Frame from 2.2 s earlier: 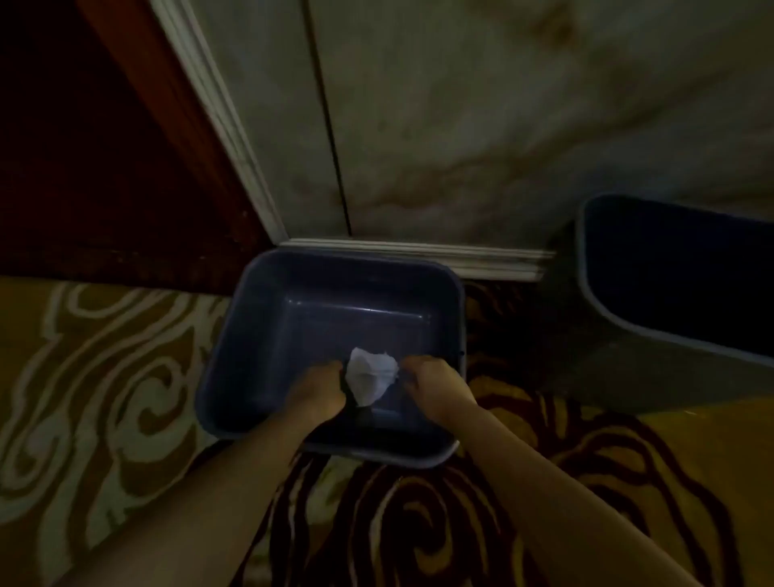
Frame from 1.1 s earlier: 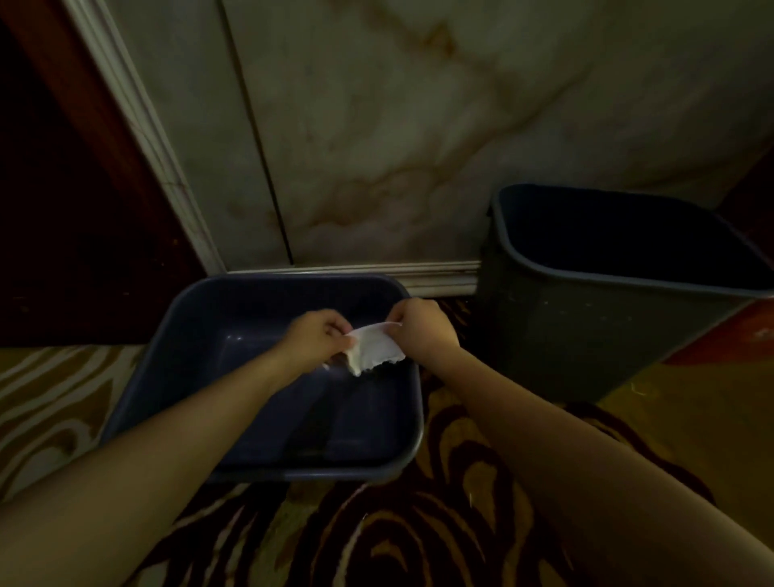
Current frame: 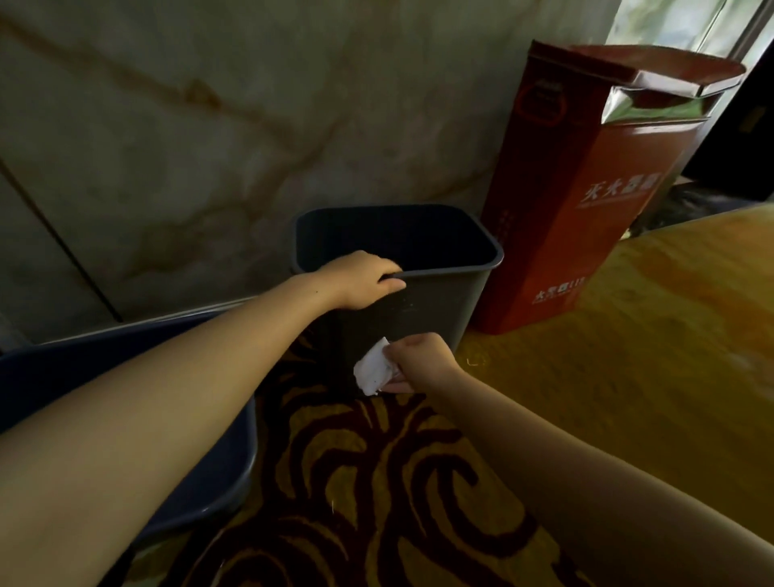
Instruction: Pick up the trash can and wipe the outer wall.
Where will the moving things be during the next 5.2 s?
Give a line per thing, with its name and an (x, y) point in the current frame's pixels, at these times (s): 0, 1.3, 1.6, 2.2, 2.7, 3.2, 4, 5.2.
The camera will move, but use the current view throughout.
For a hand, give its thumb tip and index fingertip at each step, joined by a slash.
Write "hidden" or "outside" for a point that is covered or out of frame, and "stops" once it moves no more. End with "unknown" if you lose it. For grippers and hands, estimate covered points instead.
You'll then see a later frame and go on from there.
white wet wipe: (374, 367) (401, 242) (479, 319) (404, 295) (401, 298) (490, 428) (482, 446) (435, 380)
gray plastic trash can: (397, 290) (398, 359) (400, 361) (402, 360) (406, 361) (413, 357) (397, 354) (382, 350)
left hand: (403, 281)/(402, 275) (370, 262)/(374, 284) (372, 271)/(369, 287) (377, 277)/(378, 296) (385, 277)/(387, 296) (408, 278)/(394, 289) (374, 288)/(381, 294) (373, 285)/(382, 294)
right hand: (384, 358)/(383, 360) (408, 245)/(410, 233) (483, 324)/(479, 318) (410, 304)/(406, 293) (405, 308)/(401, 296) (492, 427)/(490, 422) (484, 448)/(482, 445) (436, 389)/(435, 379)

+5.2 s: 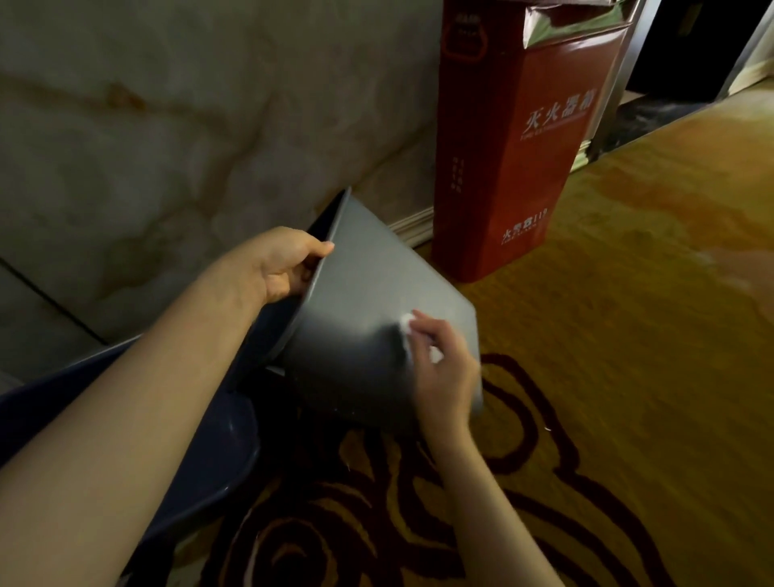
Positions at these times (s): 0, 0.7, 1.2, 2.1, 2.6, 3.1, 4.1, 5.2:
white wet wipe: (409, 326) (474, 383) (459, 376) (478, 282) (465, 292) (379, 271) (450, 253) (506, 325)
gray plastic trash can: (365, 317) (380, 327) (385, 295) (379, 316) (375, 308) (415, 286) (405, 283) (394, 313)
left hand: (334, 251)/(344, 257) (383, 190)/(383, 218) (354, 200)/(373, 188) (320, 175)/(359, 221) (334, 202)/(349, 206) (348, 225)/(380, 239) (334, 234)/(361, 237) (319, 181)/(348, 230)
right hand: (412, 334)/(408, 325) (476, 386)/(474, 379) (459, 380)/(459, 374) (486, 279)/(480, 273) (472, 291)/(470, 281) (387, 271)/(380, 257) (457, 252)/(451, 247) (512, 329)/(508, 319)

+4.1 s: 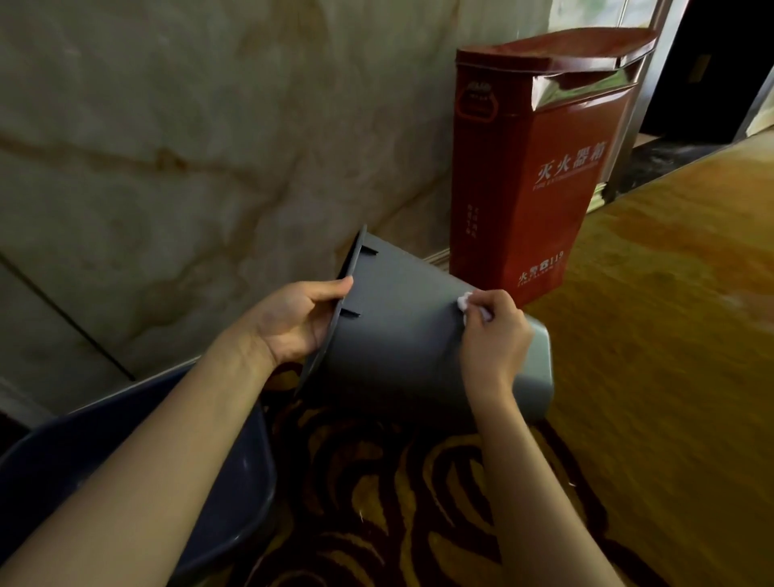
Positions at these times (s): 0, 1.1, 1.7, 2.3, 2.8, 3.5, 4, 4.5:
white wet wipe: (466, 303) (523, 375) (370, 284) (488, 366) (354, 368) (446, 386) (415, 335) (448, 392)
gray plastic trash can: (421, 333) (409, 361) (439, 366) (425, 397) (436, 401) (382, 335) (379, 332) (377, 331)
left hand: (353, 285)/(379, 288) (341, 236)/(367, 280) (362, 252)/(388, 275) (330, 302)/(359, 327) (355, 332)/(365, 343) (362, 310)/(360, 328) (338, 309)/(356, 321) (360, 268)/(362, 282)
right hand: (472, 302)/(467, 296) (530, 379)/(524, 369) (382, 291)/(376, 277) (499, 368)/(491, 360) (364, 367)/(351, 365) (449, 379)/(450, 376) (419, 338)/(415, 332) (455, 394)/(453, 389)

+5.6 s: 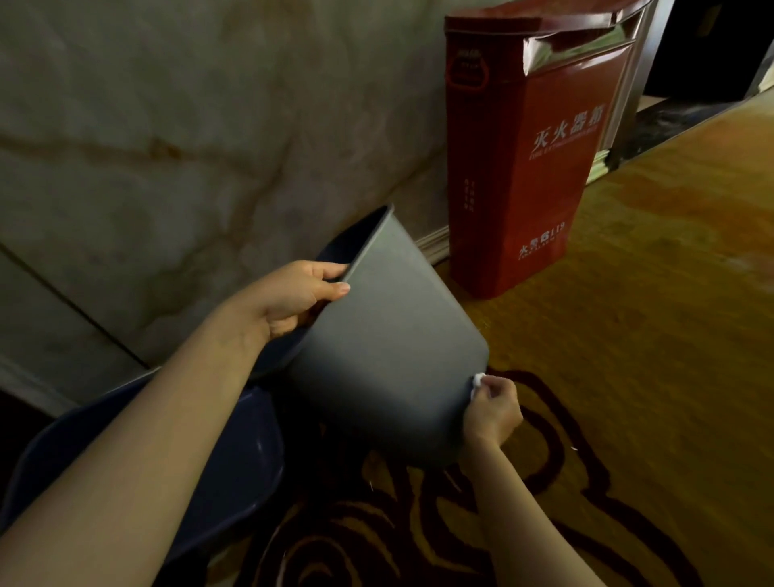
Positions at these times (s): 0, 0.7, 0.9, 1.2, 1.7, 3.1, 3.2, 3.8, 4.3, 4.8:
white wet wipe: (478, 382) (452, 388) (421, 363) (332, 316) (335, 354) (460, 399) (464, 400) (370, 250) (458, 298) (354, 252)
gray plastic trash can: (385, 339) (374, 339) (375, 339) (378, 340) (372, 341) (377, 343) (383, 339) (380, 322) (373, 319) (375, 318)
left hand: (348, 290)/(368, 276) (335, 285)/(354, 274) (337, 288)/(356, 278) (340, 288)/(356, 280) (332, 287)/(348, 279) (352, 272)/(366, 260) (360, 275)/(373, 261) (346, 314)/(372, 261) (346, 294)/(366, 256) (341, 289)/(368, 267)
right hand: (485, 381)/(483, 378) (457, 390)/(456, 382) (425, 364)/(424, 356) (339, 320)/(337, 310) (345, 361)/(338, 351) (465, 396)/(467, 392) (468, 398)/(470, 393) (382, 259)/(383, 240) (467, 297)/(464, 286) (363, 261)/(359, 254)

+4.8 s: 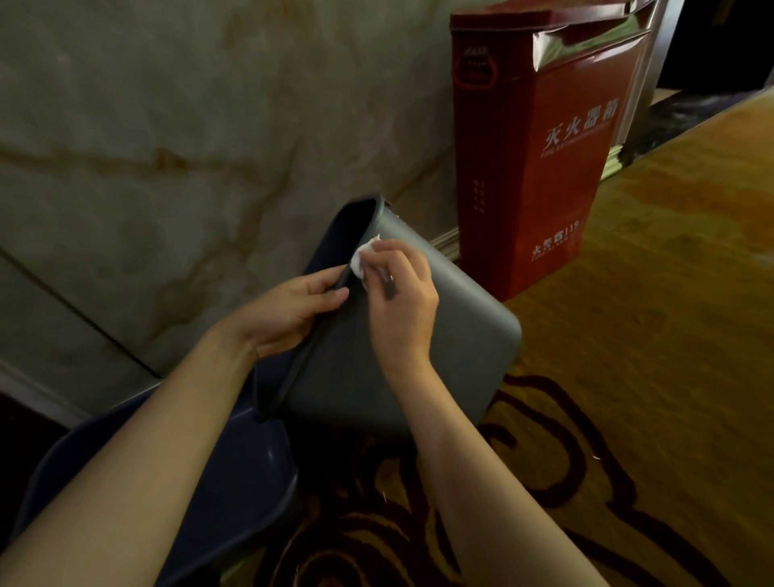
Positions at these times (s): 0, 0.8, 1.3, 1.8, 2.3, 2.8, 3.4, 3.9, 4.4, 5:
white wet wipe: (362, 259) (335, 323) (407, 362) (379, 238) (440, 288) (437, 308) (405, 286) (449, 282) (400, 293) (526, 342)
gray plastic trash can: (385, 327) (382, 326) (381, 322) (383, 333) (372, 345) (370, 332) (407, 309) stops
left hand: (349, 298)/(377, 273) (340, 282)/(364, 266) (342, 280)/(366, 263) (341, 296)/(370, 277) (318, 168)/(354, 230) (339, 218)/(351, 220) (352, 266)/(365, 273) (355, 261)/(367, 270) (363, 256)/(373, 270) (353, 253)/(363, 261)
right hand: (371, 268)/(367, 261) (344, 330)/(340, 328) (409, 366)/(404, 359) (389, 236)/(385, 217) (448, 280)/(442, 272) (446, 302)/(448, 285) (415, 287)/(410, 273) (459, 281)/(455, 267) (406, 302)/(402, 288) (531, 337)/(538, 331)

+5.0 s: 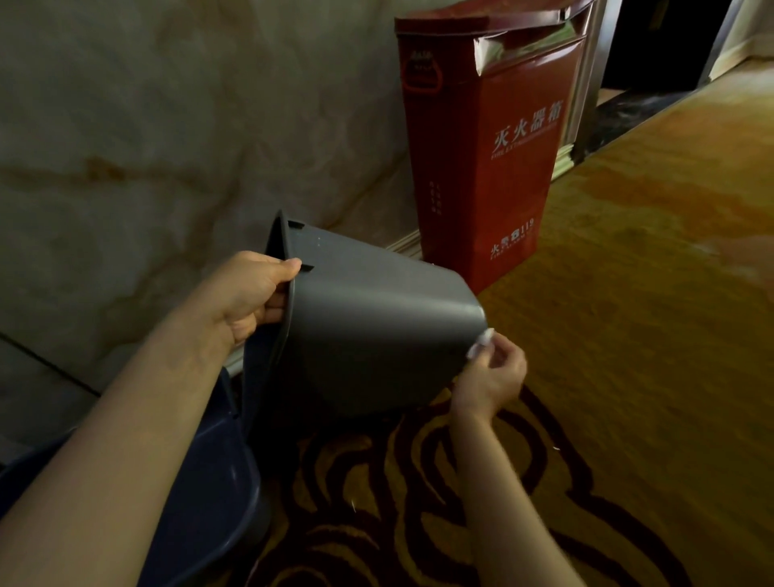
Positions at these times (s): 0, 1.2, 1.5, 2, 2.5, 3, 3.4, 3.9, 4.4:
white wet wipe: (481, 343) (328, 286) (312, 294) (352, 276) (333, 235) (399, 279) (333, 287) (478, 330) (474, 364)
gray plastic trash can: (360, 324) (361, 321) (361, 320) (364, 319) (377, 314) (380, 315) (385, 317) (377, 320) (373, 333)
left hand: (300, 264)/(310, 272) (304, 273)/(317, 286) (305, 271)/(320, 286) (307, 282)/(319, 300) (318, 280)/(331, 298) (315, 285)/(332, 301) (317, 287)/(332, 306) (304, 298)/(329, 286) (303, 251)/(323, 258)
right hand: (486, 338)/(492, 331) (336, 279)/(329, 266) (320, 290)/(313, 286) (357, 265)/(352, 260) (345, 235)/(337, 232) (410, 274)/(401, 266) (342, 285)/(335, 278) (487, 322)/(483, 319) (481, 362)/(480, 359)

